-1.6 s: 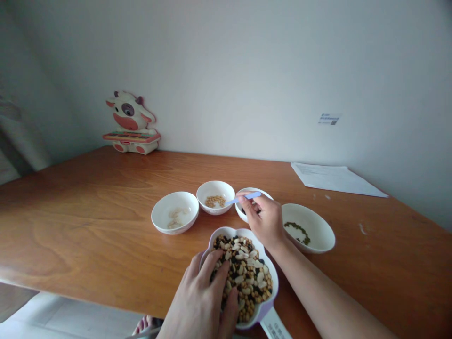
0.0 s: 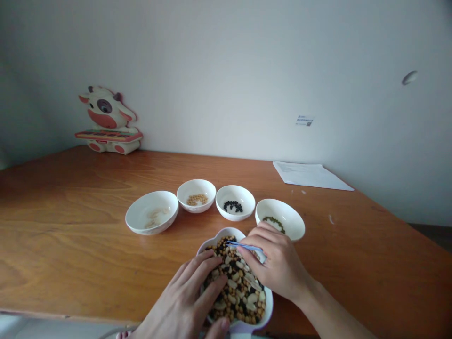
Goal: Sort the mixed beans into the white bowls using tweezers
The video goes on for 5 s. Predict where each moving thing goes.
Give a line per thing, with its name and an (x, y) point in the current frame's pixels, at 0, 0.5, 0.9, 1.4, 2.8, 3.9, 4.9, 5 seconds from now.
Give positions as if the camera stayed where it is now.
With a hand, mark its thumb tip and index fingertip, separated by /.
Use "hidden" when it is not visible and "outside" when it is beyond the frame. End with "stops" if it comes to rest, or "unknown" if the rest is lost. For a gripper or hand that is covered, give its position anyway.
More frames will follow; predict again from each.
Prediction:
light blue tweezers: (244, 246) (246, 246) (251, 239) (258, 215) (259, 226) (253, 252) (249, 255) (252, 259)
left hand: (225, 318)/(233, 278) (225, 320)/(234, 278) (230, 319)/(228, 277) (229, 311)/(230, 271) (234, 309)/(240, 296) (233, 317)/(245, 308) (228, 314)/(240, 306) (227, 313)/(238, 310)
right hand: (241, 244)/(240, 252) (243, 244)/(242, 252) (247, 238)/(244, 242) (255, 212)/(253, 217) (254, 225)/(251, 228) (255, 252)/(253, 262) (250, 257)/(247, 266) (250, 260)/(247, 269)

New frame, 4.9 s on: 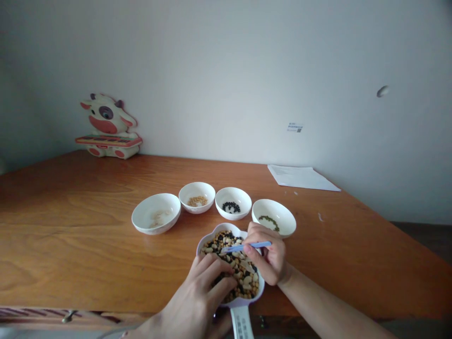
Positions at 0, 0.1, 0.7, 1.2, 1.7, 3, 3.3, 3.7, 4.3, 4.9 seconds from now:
light blue tweezers: (247, 247) (250, 250) (241, 233) (236, 229) (233, 238) (246, 225) (251, 213) (250, 214) (246, 224) (236, 241)
left hand: (230, 300)/(240, 292) (229, 300)/(239, 295) (224, 298)/(233, 297) (232, 304)/(226, 294) (231, 308)/(223, 295) (221, 291)/(218, 297) (221, 289)/(218, 294) (221, 290)/(218, 295) (224, 291)/(218, 295) (225, 299)/(217, 299)
right hand: (248, 248)/(246, 257) (248, 250)/(246, 259) (239, 235)/(236, 241) (236, 230)/(235, 236) (232, 240)/(233, 248) (243, 224)/(240, 229) (249, 211)/(247, 217) (247, 214)/(246, 221) (243, 225)/(240, 229) (233, 243)/(237, 252)

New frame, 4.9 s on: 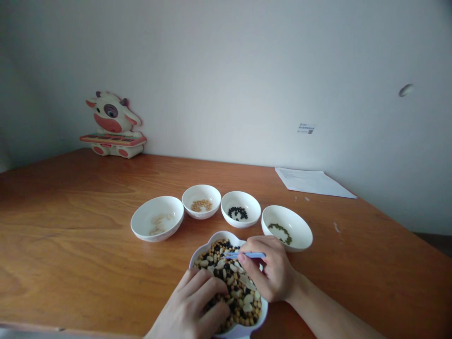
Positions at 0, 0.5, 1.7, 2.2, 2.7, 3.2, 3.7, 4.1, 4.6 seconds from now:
left hand: (233, 328)/(223, 324) outside/(226, 321) (240, 338)/(226, 322) outside/(225, 322) outside/(227, 323) outside/(227, 319) outside/(228, 321) outside/(227, 323) (237, 333)/(226, 324)

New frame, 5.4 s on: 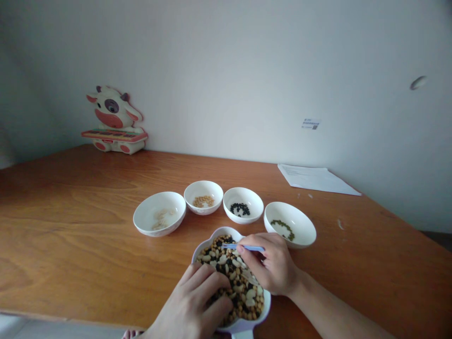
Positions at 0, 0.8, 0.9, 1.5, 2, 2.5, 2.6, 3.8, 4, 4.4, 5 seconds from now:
right hand: (241, 249)/(238, 256) (244, 250)/(242, 257) (243, 249)/(241, 257) (240, 248)/(238, 255) (244, 249)/(245, 260) (243, 250)/(246, 260) (242, 250)/(245, 260) (243, 249)/(244, 260) (242, 250)/(245, 262) (242, 250)/(245, 261) (243, 250)/(241, 259)

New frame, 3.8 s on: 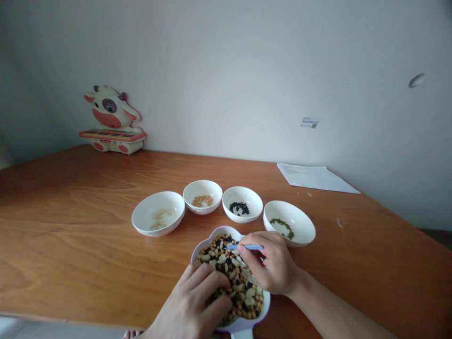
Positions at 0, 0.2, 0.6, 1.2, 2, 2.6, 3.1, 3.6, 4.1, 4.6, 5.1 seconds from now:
light blue tweezers: (245, 248) (245, 248) (245, 248) (246, 248) (260, 217) (243, 253) (244, 243) (248, 248) stops
right hand: (242, 248)/(243, 259) (241, 249)/(244, 261) (241, 249)/(244, 260) (242, 249)/(240, 258) (257, 216)/(256, 222) (240, 253)/(243, 263) (242, 244)/(242, 253) (244, 249)/(251, 264) (242, 249)/(249, 263) (241, 250)/(244, 260) (241, 250)/(243, 260)

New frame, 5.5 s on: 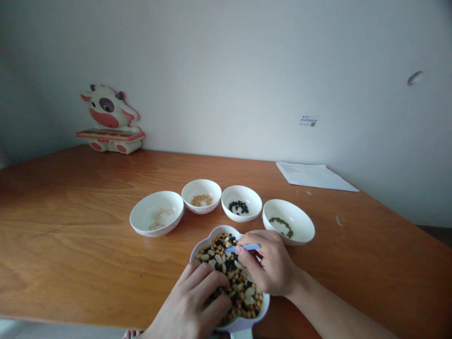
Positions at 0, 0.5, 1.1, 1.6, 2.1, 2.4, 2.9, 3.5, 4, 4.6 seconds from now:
light blue tweezers: (243, 248) (243, 247) (242, 247) (243, 246) (245, 245) (269, 227) (295, 204) (246, 252) (243, 246) (237, 243)
left hand: outside/(227, 314) (239, 337)/(227, 315) (239, 332)/(229, 315) (238, 334)/(226, 316) (239, 332)/(228, 314) (239, 326)/(227, 318) (245, 313)/(236, 314) (241, 320)/(234, 314) (235, 324)/(228, 311) (237, 324)/(237, 290)
right hand: (240, 249)/(242, 261) (239, 248)/(243, 259) (237, 248)/(241, 259) (239, 246)/(241, 257) (242, 246)/(244, 256) (267, 225)/(265, 234) (294, 201)/(305, 215) (245, 254)/(253, 262) (243, 247)/(251, 255) (235, 245)/(233, 253)

